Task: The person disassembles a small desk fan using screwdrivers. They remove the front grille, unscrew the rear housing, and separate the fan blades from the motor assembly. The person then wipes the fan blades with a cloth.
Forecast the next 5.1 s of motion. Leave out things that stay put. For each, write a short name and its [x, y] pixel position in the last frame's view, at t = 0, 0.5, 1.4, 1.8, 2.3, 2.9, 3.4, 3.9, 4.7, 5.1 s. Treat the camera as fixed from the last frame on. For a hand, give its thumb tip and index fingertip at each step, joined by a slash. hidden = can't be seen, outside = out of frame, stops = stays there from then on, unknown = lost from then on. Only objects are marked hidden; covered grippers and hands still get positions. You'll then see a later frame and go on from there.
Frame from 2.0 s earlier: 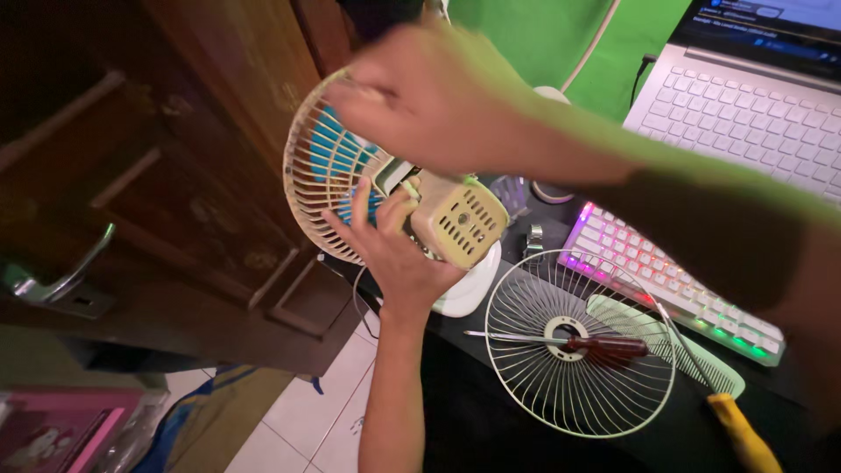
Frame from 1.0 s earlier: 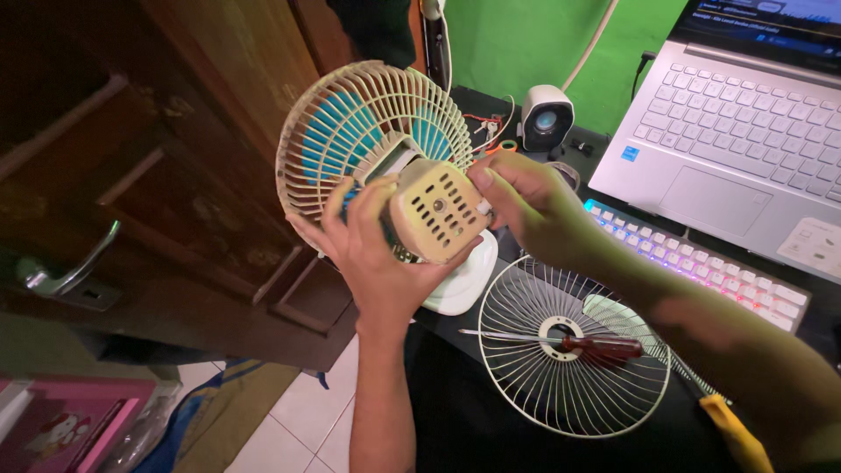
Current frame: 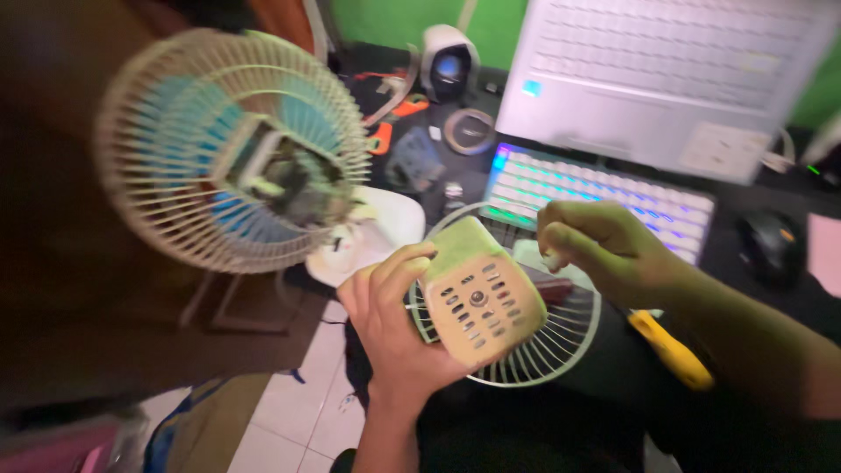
small desk fan with blue blades: [269, 171] [269, 171] [269, 171] [269, 171] [269, 171] [269, 171] [269, 171] [269, 171] [290, 170] [289, 162]
cream vented motor cover: [480, 296] [607, 338] [686, 347] [660, 345] [648, 338] [640, 338] [644, 337] [630, 340] stops
small white fan knob: [548, 259] [618, 279] [709, 305] [688, 298] [686, 292] [679, 289] [671, 289] [664, 289] hidden hidden
left hand: [513, 330]/[421, 263] [648, 384]/[585, 280] [717, 383]/[685, 291] [692, 376]/[656, 291] [672, 376]/[644, 285] [662, 375]/[640, 291] [667, 368]/[640, 288] [636, 362]/[602, 285] [337, 281]/[315, 279] [208, 290]/[183, 264]
right hand: [550, 231]/[555, 262] [657, 308]/[656, 301] [701, 316]/[700, 313] [685, 306]/[683, 297] [674, 301]/[681, 292] [676, 307]/[673, 291] [677, 314]/[677, 296] [656, 300]/[664, 288] [587, 296]/[584, 272] [409, 250]/[409, 211]

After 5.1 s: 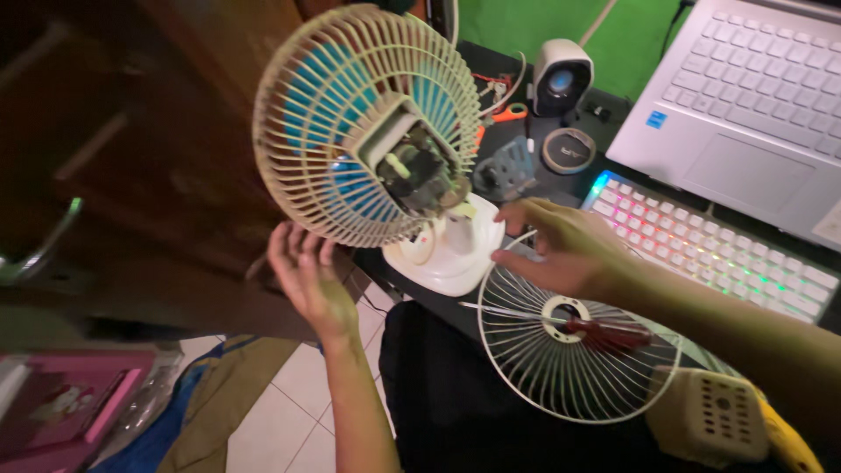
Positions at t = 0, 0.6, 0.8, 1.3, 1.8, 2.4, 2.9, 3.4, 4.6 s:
small desk fan with blue blades: [392, 151] [367, 162] [358, 170] [376, 189] [393, 199] [411, 196] [454, 186] [385, 187] [439, 158]
left hand: [304, 256]/[286, 228] [328, 267]/[305, 251] [344, 282]/[323, 272] [465, 297]/[434, 276] [413, 298]/[400, 293] [456, 258]/[400, 218] [478, 237]/[445, 198] [489, 194]/[443, 149] [461, 193]/[446, 193]
right hand: [498, 261]/[503, 222] [457, 229]/[472, 210] [450, 216]/[461, 194] [450, 183]/[457, 157] [494, 174]/[505, 153] [456, 259]/[458, 210] [559, 215]/[554, 162] [370, 233]/[385, 152] [339, 67]/[345, 52]

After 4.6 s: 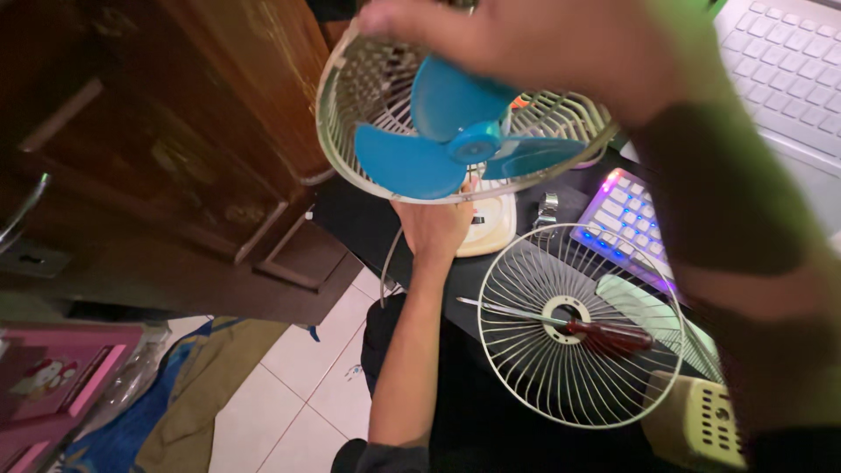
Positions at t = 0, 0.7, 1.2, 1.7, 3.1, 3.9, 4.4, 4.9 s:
small desk fan with blue blades: [460, 145] [455, 172] [466, 128] [469, 116] [527, 138] stops
left hand: [473, 183]/[458, 182] [480, 171]/[432, 139] [481, 146]/[435, 127] [488, 134]/[447, 113] [684, 375]/[683, 335] outside outside outside
right hand: [378, 37]/[379, 22] [316, 93]/[369, 76] outside outside outside outside outside outside

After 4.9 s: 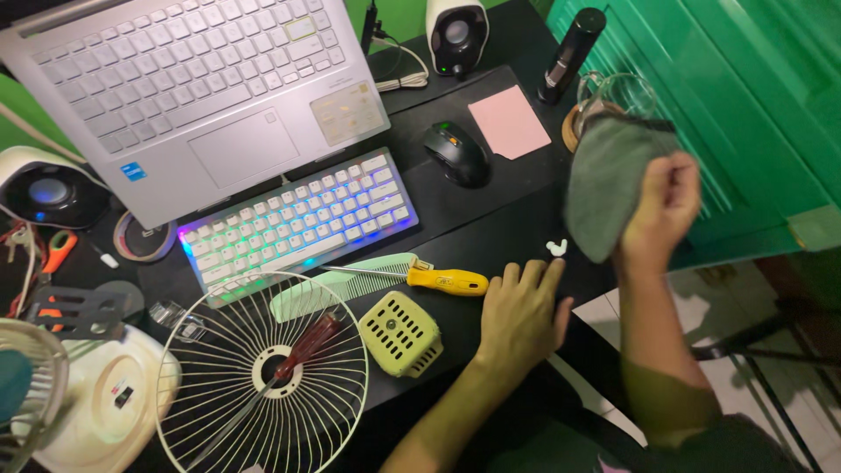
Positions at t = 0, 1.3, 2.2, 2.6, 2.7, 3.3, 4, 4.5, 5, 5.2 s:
small desk fan with blue blades: [59, 394] [59, 394] [59, 394] [59, 394] [59, 394] [59, 394] outside outside outside outside
grey cloth with black trim: [611, 177] [320, 345] [234, 417] outside outside hidden hidden hidden hidden hidden
black computer mouse: [456, 154] [445, 159] [424, 177] stops
left hand: [571, 303]/[559, 259] [333, 363]/[323, 345] [266, 435]/[248, 409] outside outside outside outside outside outside outside
right hand: [654, 160]/[651, 163] [428, 182]/[416, 155] [320, 308]/[278, 238] outside outside outside outside outside outside outside

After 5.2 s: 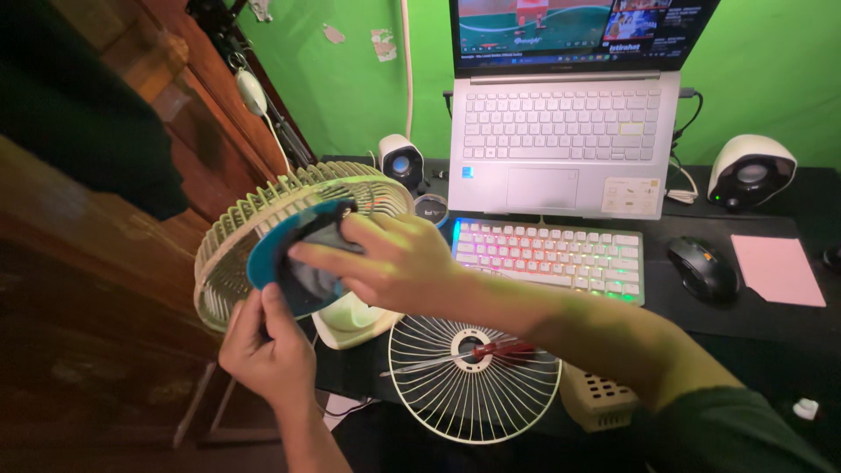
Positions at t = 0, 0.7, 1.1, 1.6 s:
grey cloth with black trim: [319, 263] [350, 251] [340, 250] [393, 220]
left hand: [268, 285]/[270, 284] [267, 284]/[272, 289] [267, 287]/[274, 301] [275, 287]/[267, 280]
right hand: [346, 264]/[293, 247] [371, 268]/[333, 229] [370, 278]/[333, 248] [419, 239]/[383, 208]

